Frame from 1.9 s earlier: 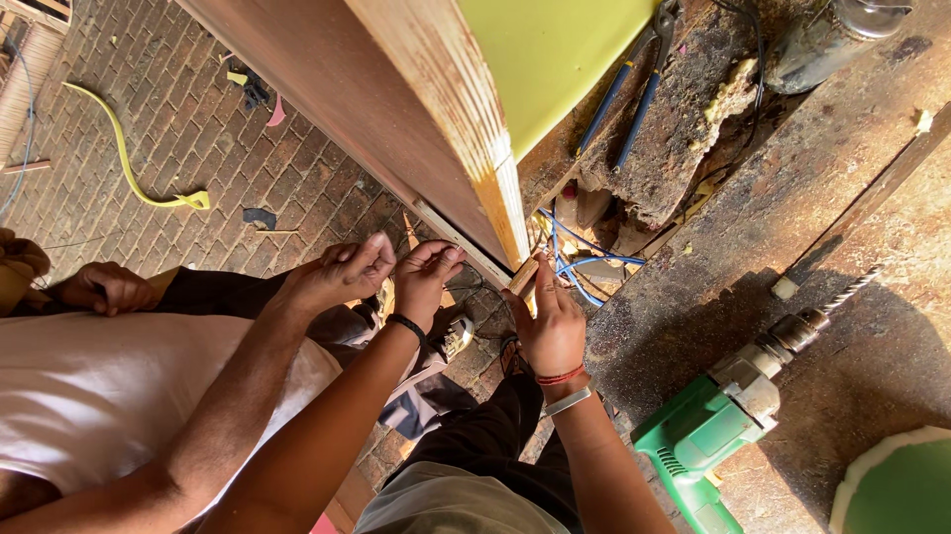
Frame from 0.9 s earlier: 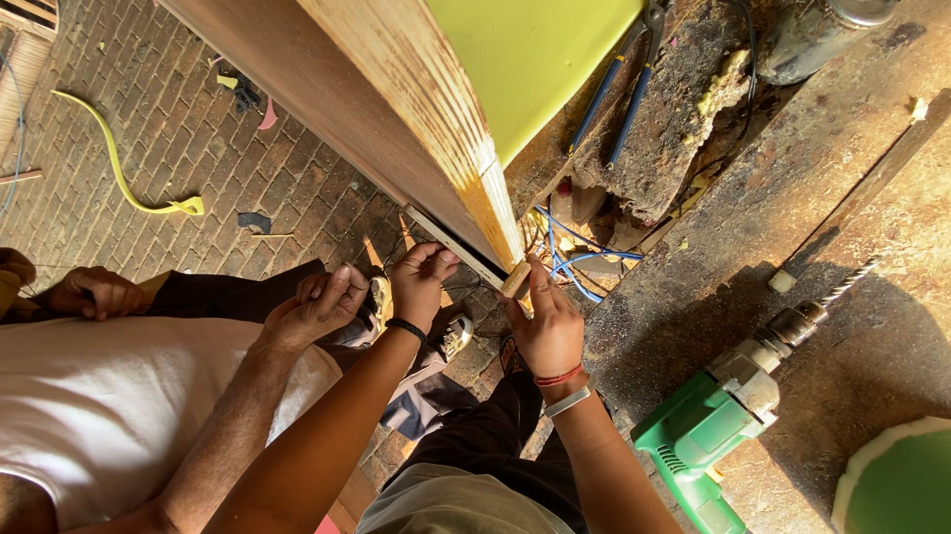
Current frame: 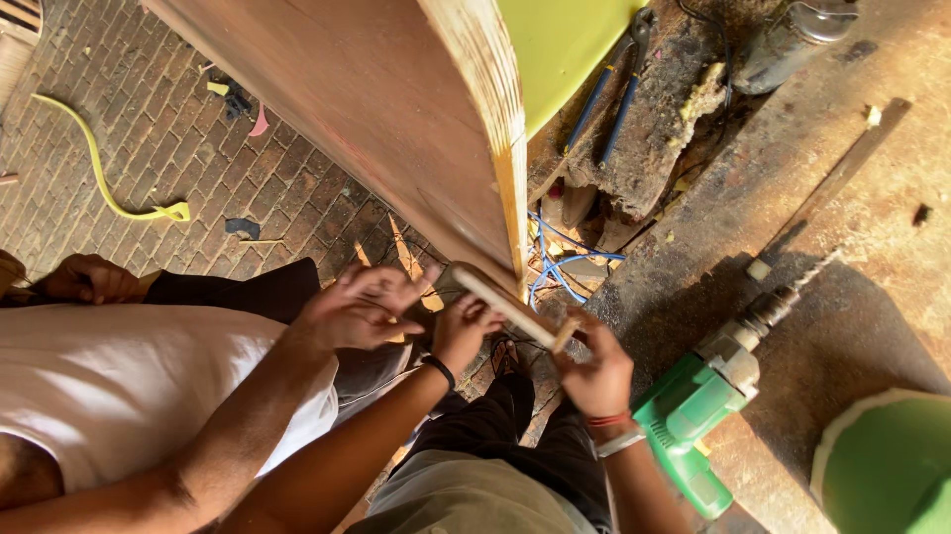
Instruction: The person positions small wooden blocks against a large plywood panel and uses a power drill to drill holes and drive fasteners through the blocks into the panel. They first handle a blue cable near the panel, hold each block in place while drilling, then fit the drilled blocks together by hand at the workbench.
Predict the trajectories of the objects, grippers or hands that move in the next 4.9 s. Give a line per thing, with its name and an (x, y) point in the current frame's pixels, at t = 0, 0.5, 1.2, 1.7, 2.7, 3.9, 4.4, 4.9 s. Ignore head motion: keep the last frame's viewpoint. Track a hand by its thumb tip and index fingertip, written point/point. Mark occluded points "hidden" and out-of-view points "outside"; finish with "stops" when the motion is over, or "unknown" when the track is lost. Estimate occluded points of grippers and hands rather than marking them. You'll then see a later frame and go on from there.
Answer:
green power drill: (704, 389) (704, 389) (694, 368) (771, 357) (0, 99) (12, 19) outside outside
small plywood block with a lip: (510, 309) (751, 378) outside outside hidden hidden hidden hidden
blue cable: (553, 268) (553, 268) (553, 268) (570, 316) hidden hidden hidden hidden
left hand: (481, 298)/(495, 293) (701, 368)/(697, 357) (647, 366)/(645, 359) (542, 330)/(549, 312) outside outside outside outside
right hand: (557, 350)/(574, 311) (777, 456)/(830, 442) (653, 428)/(725, 408) (687, 378)/(738, 345) (92, 238)/(92, 171) (56, 130)/(54, 73) outside outside

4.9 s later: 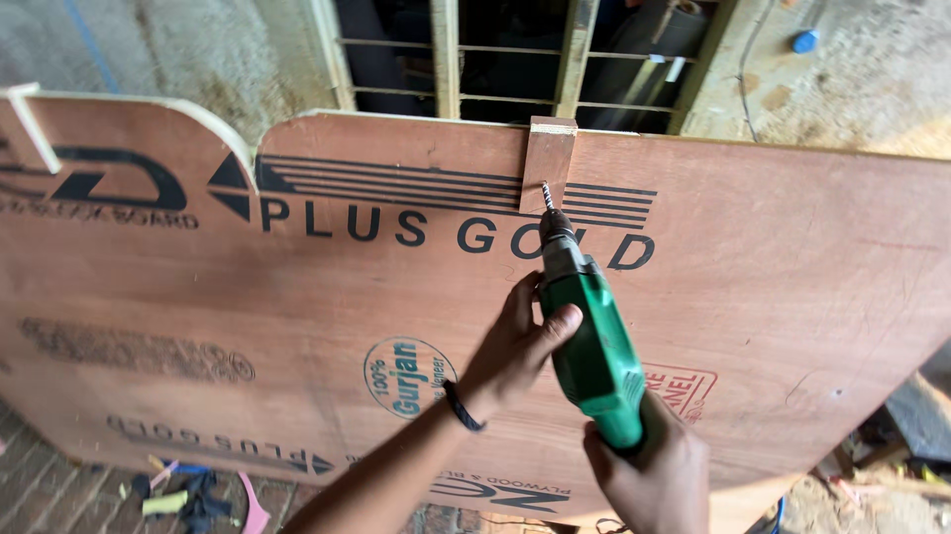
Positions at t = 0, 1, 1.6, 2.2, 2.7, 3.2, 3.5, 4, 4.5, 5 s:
small rectangular plywood block: (545, 166) (568, 178) (564, 177) (564, 178) (569, 181) (569, 179) (565, 176) stops
left hand: (564, 311)/(557, 281) (578, 141)/(535, 154) (576, 140)/(531, 161) (578, 141)/(531, 155) (579, 144)/(532, 158) (579, 139)/(534, 147) stops
right hand: (591, 419)/(615, 396) (562, 456)/(567, 440) (577, 448)/(591, 438) (582, 446)/(596, 431) (576, 443)/(596, 440) (571, 425)/(592, 420) (559, 432)/(570, 422) (559, 424)/(568, 416) (569, 420)/(581, 418) (578, 423)/(589, 415)

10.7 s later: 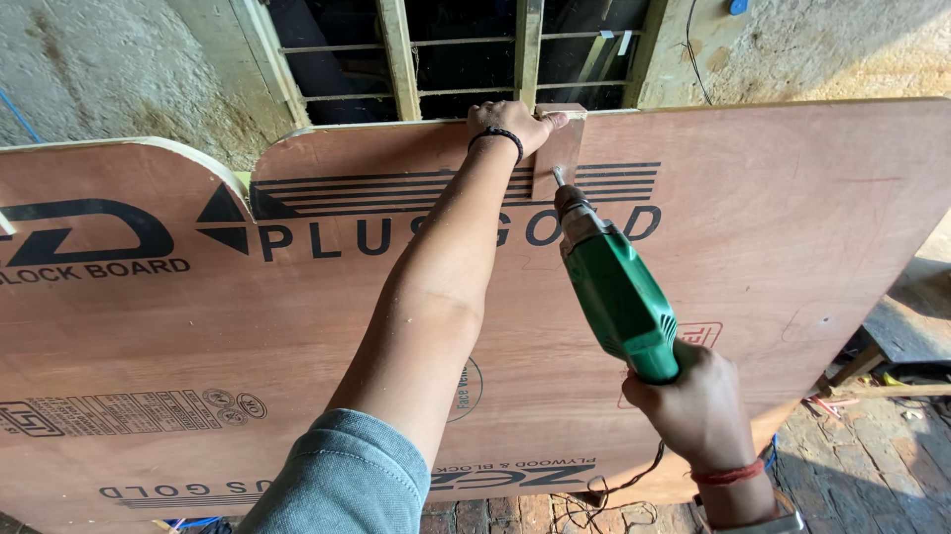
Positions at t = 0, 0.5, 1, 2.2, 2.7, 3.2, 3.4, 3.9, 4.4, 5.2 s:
green power drill: (615, 282) (616, 284) (610, 284) (614, 282) (585, 312) (598, 324) (598, 293) (615, 253) stops
small rectangular plywood block: (557, 153) (556, 154) (555, 155) (557, 155) (562, 157) (571, 160) (576, 162) (576, 162) (576, 162) (556, 160)
right hand: (632, 378)/(644, 372) (634, 382)/(643, 376) (634, 381)/(646, 374) (631, 382)/(643, 377) (595, 414)/(606, 393) (598, 391)/(617, 384) (584, 355)/(604, 351) (603, 330)/(620, 321) (606, 317)/(622, 314) (605, 319)/(621, 317)

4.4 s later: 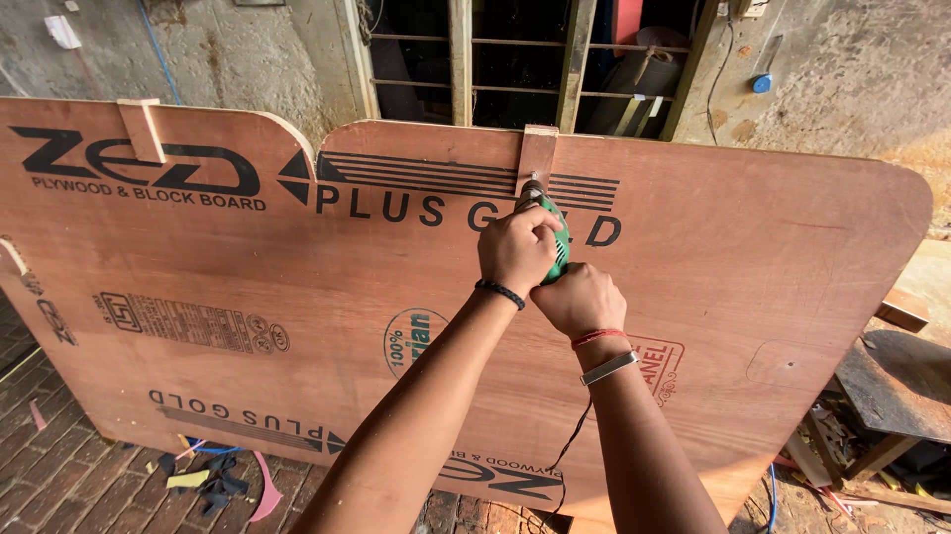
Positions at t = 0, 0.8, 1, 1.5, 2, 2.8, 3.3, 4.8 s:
green power drill: (551, 231) (552, 231) (551, 230) (553, 230) (549, 229) (540, 230) (564, 271) (570, 282)
small rectangular plywood block: (536, 159) (521, 162) (533, 174) (536, 176) (536, 175) (520, 177) (534, 177) (556, 201)
left hand: (543, 221)/(556, 224) (543, 226)/(557, 230) (542, 230)/(558, 235) (541, 229)/(559, 232) (539, 227)/(556, 230) (560, 250)/(568, 253) (531, 249)/(537, 236) (541, 210)/(538, 207)
right hand: (537, 283)/(557, 290) (539, 287)/(558, 294) (538, 290)/(556, 296) (539, 288)/(559, 296) (537, 288)/(557, 294) (545, 302)/(557, 302) (548, 341)/(566, 338) (554, 351)/(554, 336)

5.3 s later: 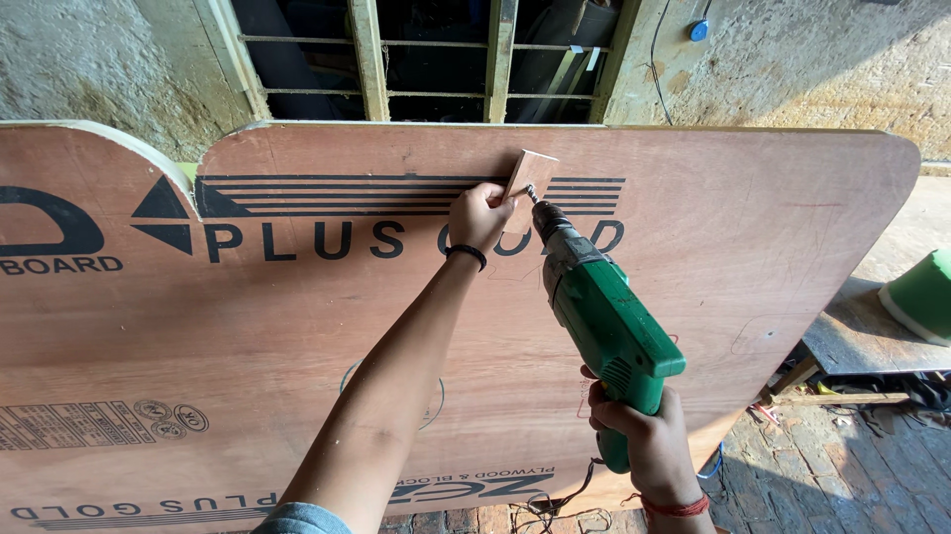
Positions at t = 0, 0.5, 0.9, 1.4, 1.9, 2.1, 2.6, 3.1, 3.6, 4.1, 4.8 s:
green power drill: (606, 314) (608, 312) (627, 325) (583, 309) (557, 301) (569, 325) (567, 299) (564, 292) (574, 287) (567, 286) (573, 278)
small rectangular plywood block: (526, 190) (527, 191) (487, 201) (437, 211) (483, 207) (528, 234) (523, 219) (513, 217) (537, 198) (507, 199) (536, 196)
left hand: (514, 198)/(507, 195) (514, 202)/(507, 198) (473, 215)/(474, 212) (419, 222)/(425, 220) (463, 237)/(464, 223) (506, 262)/(497, 245) (506, 241)/(490, 231) (501, 238)/(485, 231) (522, 216)/(507, 210) (512, 223)/(494, 219) (529, 221)/(507, 217)
right hand: (600, 408)/(589, 374) (604, 417)/(592, 379) (630, 443)/(618, 410) (585, 407)/(581, 400) (567, 391)/(579, 378) (565, 379)/(582, 367) (551, 360)/(571, 349) (559, 356)/(574, 346) (563, 349)/(583, 340) (567, 354)/(582, 346) (554, 343)/(581, 336)

